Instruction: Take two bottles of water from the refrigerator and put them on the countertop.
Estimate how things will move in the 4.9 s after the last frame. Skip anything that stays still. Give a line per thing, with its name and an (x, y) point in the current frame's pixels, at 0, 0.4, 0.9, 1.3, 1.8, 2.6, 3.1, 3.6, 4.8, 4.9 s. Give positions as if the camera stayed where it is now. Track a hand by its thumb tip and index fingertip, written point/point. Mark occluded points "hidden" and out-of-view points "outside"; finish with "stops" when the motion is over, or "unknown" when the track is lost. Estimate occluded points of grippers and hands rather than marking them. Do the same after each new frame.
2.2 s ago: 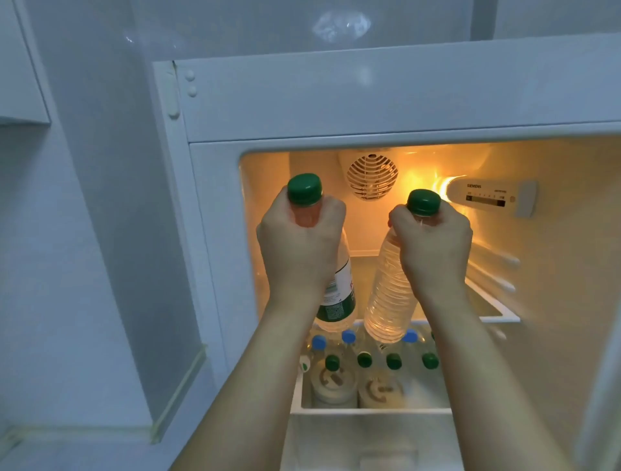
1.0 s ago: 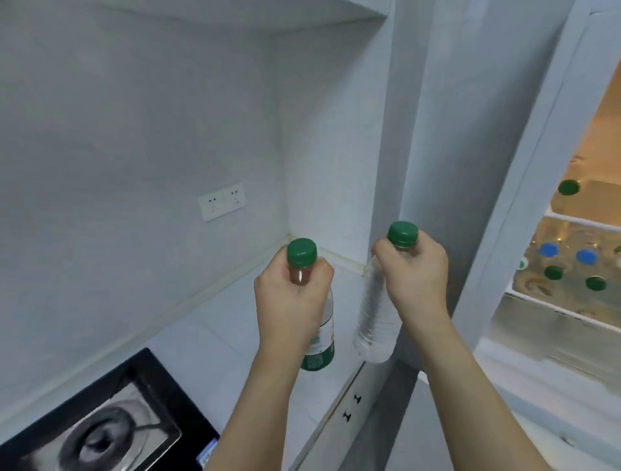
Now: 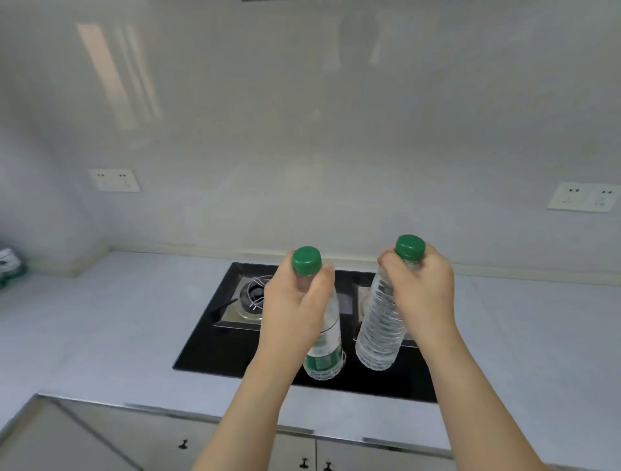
green-capped water bottle with green and white label: (321, 322) (108, 335) (30, 298) (40, 247) (33, 254) outside outside outside hidden hidden
green-capped clear water bottle without label: (388, 307) (184, 309) (98, 274) (104, 231) (80, 235) outside outside outside hidden hidden
left hand: (328, 264)/(326, 273) (123, 279)/(120, 287) (37, 257)/(33, 266) (45, 216)/(41, 226) (37, 231)/(34, 234) outside outside outside (169, 232)/(176, 216) (196, 240)/(203, 223)
right hand: (383, 254)/(391, 267) (190, 259)/(193, 271) (94, 233)/(103, 241) (95, 203)/(107, 210) (70, 217)/(79, 220) outside outside outside (184, 238)/(200, 216) (211, 253)/(230, 228)

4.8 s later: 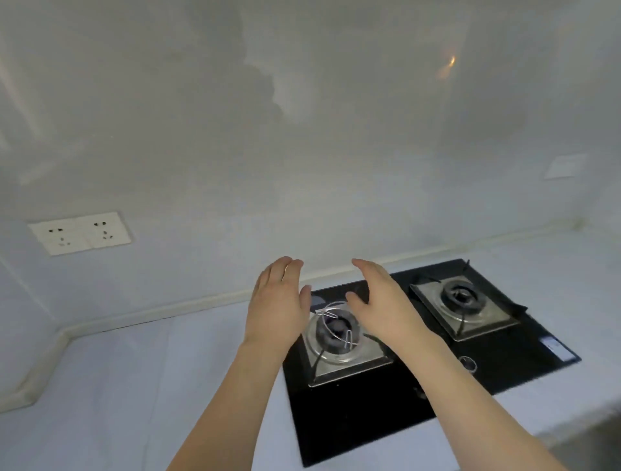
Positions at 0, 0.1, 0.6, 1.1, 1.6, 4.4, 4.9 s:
left hand: (304, 286)/(297, 262) (361, 288)/(354, 263) outside/(615, 282) outside outside outside outside
right hand: (348, 290)/(352, 254) (409, 299)/(414, 262) outside outside outside outside outside

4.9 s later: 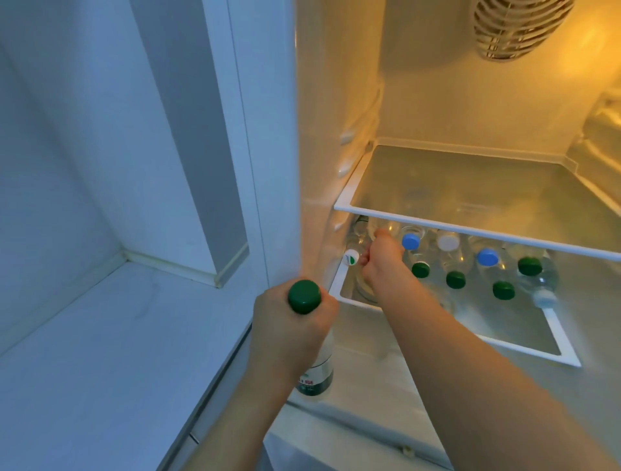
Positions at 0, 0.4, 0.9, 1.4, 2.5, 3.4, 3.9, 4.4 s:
green-capped water bottle with green and white label: (311, 342) (304, 344) (285, 370) outside hidden hidden hidden hidden
blue-capped clear water bottle without label: (384, 233) (426, 269) (391, 323) (263, 423) hidden hidden hidden hidden
left hand: (325, 300)/(316, 311) (320, 293)/(313, 301) (304, 307)/(295, 315) (122, 407)/(129, 406) unknown
right hand: (375, 229)/(376, 236) (429, 230)/(428, 239) (414, 257)/(426, 261) (271, 329)/(278, 342) unknown

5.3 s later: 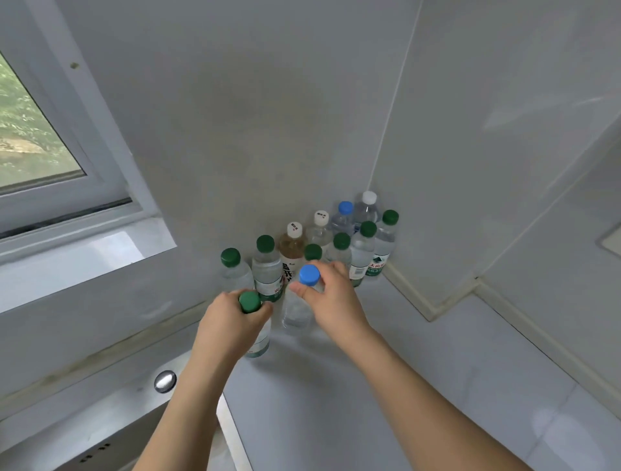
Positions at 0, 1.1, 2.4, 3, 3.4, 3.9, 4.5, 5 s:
green-capped water bottle with green and white label: (254, 326) (248, 304) hidden hidden hidden hidden hidden hidden
blue-capped clear water bottle without label: (302, 299) (277, 295) hidden hidden hidden hidden hidden hidden
left hand: (267, 301)/(259, 312) (261, 301)/(224, 277) unknown

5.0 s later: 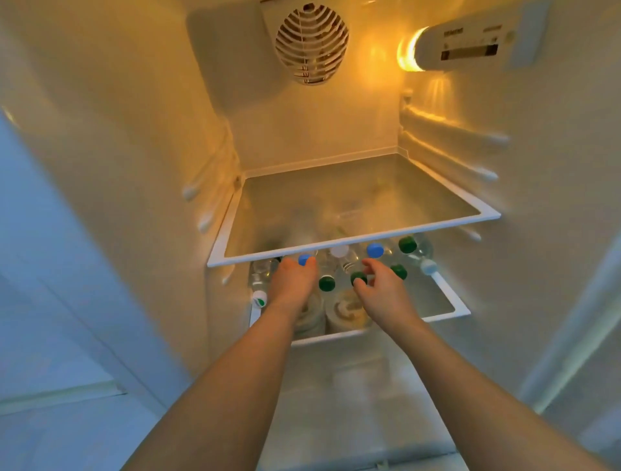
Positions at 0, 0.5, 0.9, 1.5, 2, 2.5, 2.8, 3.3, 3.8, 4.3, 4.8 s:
blue-capped water bottle with blue label: (306, 257) (299, 265) (288, 282) (286, 313) (285, 304) (272, 366) outside hidden hidden hidden hidden
white-capped square clear bottle: (341, 253) (348, 247) (341, 252) (357, 279) (371, 292) (363, 340) outside outside hidden hidden hidden
left hand: (311, 254)/(307, 270) (310, 279)/(302, 297) (290, 303)/(279, 290) (271, 291)/(266, 314) (274, 272)/(265, 277) (259, 322)/(266, 324) outside unknown
right hand: (356, 277)/(361, 259) (339, 250)/(342, 261) (326, 248)/(330, 254) (354, 268)/(365, 272) (373, 248)/(391, 250) (352, 288)/(367, 276) (267, 397)/(288, 393) outside unknown

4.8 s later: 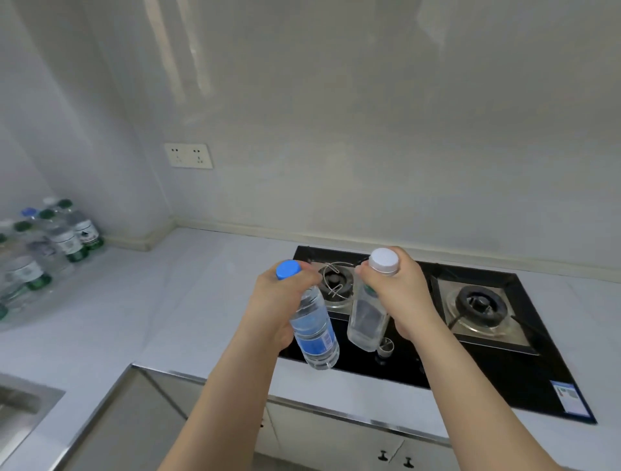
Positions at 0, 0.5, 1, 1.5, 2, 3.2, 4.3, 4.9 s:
blue-capped water bottle with blue label: (310, 317) (233, 269) (193, 223) (96, 216) (42, 220) (68, 233) (62, 225) hidden
white-capped square clear bottle: (372, 302) (281, 255) (240, 220) (144, 216) (81, 215) (77, 213) (80, 216) hidden
left hand: (320, 276)/(316, 274) (245, 246)/(242, 245) (203, 215)/(199, 213) (119, 207)/(119, 210) (61, 221)/(60, 217) (95, 251)/(88, 254) (147, 227)/(138, 221) (270, 213)/(274, 195)
right hand: (355, 266)/(367, 258) (273, 237)/(282, 232) (231, 216)/(235, 209) (143, 216)/(150, 211) (85, 215)/(91, 208) (72, 208)/(84, 213) (169, 220)/(183, 211) (300, 250)/(317, 232)

